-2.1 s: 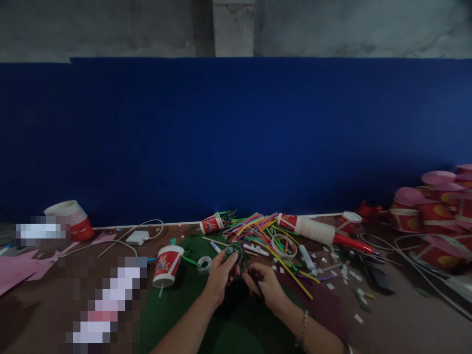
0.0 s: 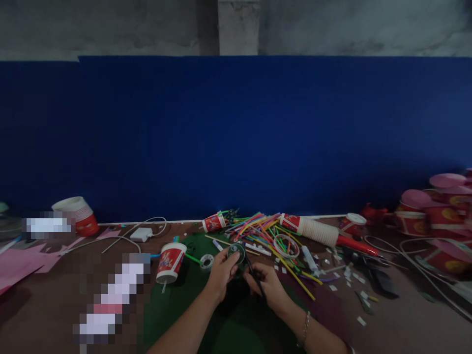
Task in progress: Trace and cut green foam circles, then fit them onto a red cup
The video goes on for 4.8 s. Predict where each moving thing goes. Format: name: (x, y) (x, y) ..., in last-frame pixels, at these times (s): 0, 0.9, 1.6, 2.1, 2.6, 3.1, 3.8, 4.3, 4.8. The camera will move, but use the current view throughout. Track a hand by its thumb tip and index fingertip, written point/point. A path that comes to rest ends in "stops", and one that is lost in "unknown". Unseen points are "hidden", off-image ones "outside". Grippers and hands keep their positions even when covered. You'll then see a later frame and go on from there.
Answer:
right hand: (241, 276)/(246, 279) (242, 274)/(241, 260) (242, 274)/(245, 278) (241, 277)/(243, 279) (241, 276)/(243, 279) (241, 275)/(246, 280) stops

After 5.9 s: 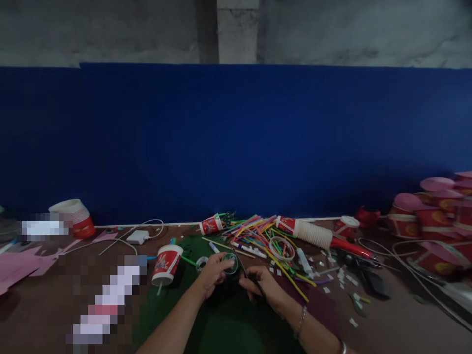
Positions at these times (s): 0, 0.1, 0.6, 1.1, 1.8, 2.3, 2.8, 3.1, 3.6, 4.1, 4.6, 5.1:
black scissors: (250, 277) (250, 277) (251, 274) (257, 266) (259, 265) (252, 274) (246, 264) (247, 267) (248, 263) stops
large green foam circle: (230, 264) (230, 264) (228, 260) (228, 283) (222, 292) (222, 292) (222, 288) (222, 286) hidden hidden hidden hidden
white marker pen: (214, 248) (214, 248) (214, 248) (214, 248) (217, 247) (223, 266) (219, 259) stops
left hand: (236, 260)/(234, 263) (236, 260)/(233, 263) (233, 257)/(230, 261) (233, 281)/(226, 285) (235, 262)/(234, 262) (223, 255)/(228, 253) (225, 296)/(234, 275) (220, 293)/(226, 273) (216, 291)/(229, 280) (213, 294)/(228, 283) (220, 292)/(229, 285) (223, 294)/(230, 285)
right hand: (239, 281)/(242, 286) (239, 282)/(243, 286) (240, 274)/(244, 280) (246, 263)/(248, 266) (246, 263)/(257, 269) (240, 271)/(252, 278) (245, 271)/(248, 268) (252, 272)/(246, 269) (235, 297)/(229, 286) (239, 295)/(230, 287) (239, 297)/(234, 289) (239, 295)/(236, 292)

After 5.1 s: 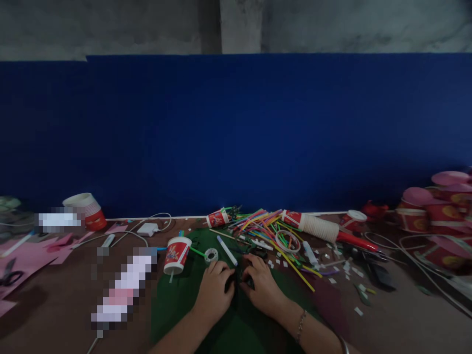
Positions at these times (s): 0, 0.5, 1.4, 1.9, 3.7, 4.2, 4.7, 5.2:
red paper cup with straws attached: (177, 255) (177, 255) (177, 255) hidden (256, 248) (266, 240) (243, 246) (245, 249)
left hand: (231, 283)/(237, 275) (230, 285)/(237, 280) (228, 270)/(234, 267) (197, 245)/(195, 233) (259, 238)/(237, 214) (253, 248)/(251, 238) (253, 249)/(248, 239) (252, 246)/(247, 240)
right hand: (246, 284)/(244, 281) (247, 285)/(240, 276) (247, 273)/(242, 274) (259, 261)/(263, 240) unknown

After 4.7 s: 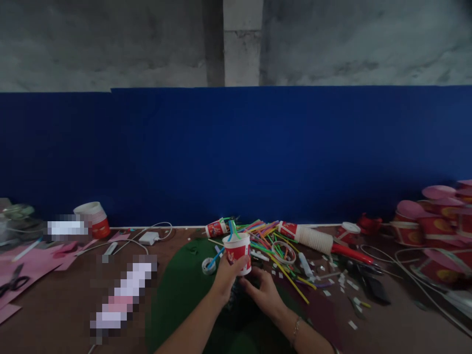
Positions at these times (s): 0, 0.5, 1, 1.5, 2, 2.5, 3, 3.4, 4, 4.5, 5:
red paper cup with straws attached: (238, 254) (241, 256) (230, 244) (236, 244) (242, 256) (237, 255) (240, 252) (240, 253) (242, 253) (244, 253) (247, 255)
left hand: (248, 257)/(244, 248) (248, 255)/(243, 249) (239, 243)/(233, 239) (241, 252)/(233, 238) (242, 266)/(236, 243) (239, 266)/(235, 245) (243, 264)/(238, 249) (244, 264)/(236, 242) (212, 270)/(214, 256) (211, 277)/(217, 257) (248, 269)/(237, 244)
right hand: (242, 280)/(240, 272) (242, 281)/(239, 284) (247, 274)/(244, 275) (257, 265)/(253, 269) (250, 258)/(245, 246) (246, 252)/(241, 250) (240, 261)/(241, 233) (245, 255)/(243, 234) (244, 247)/(250, 234) (264, 259)/(259, 259) (276, 258)/(273, 261)

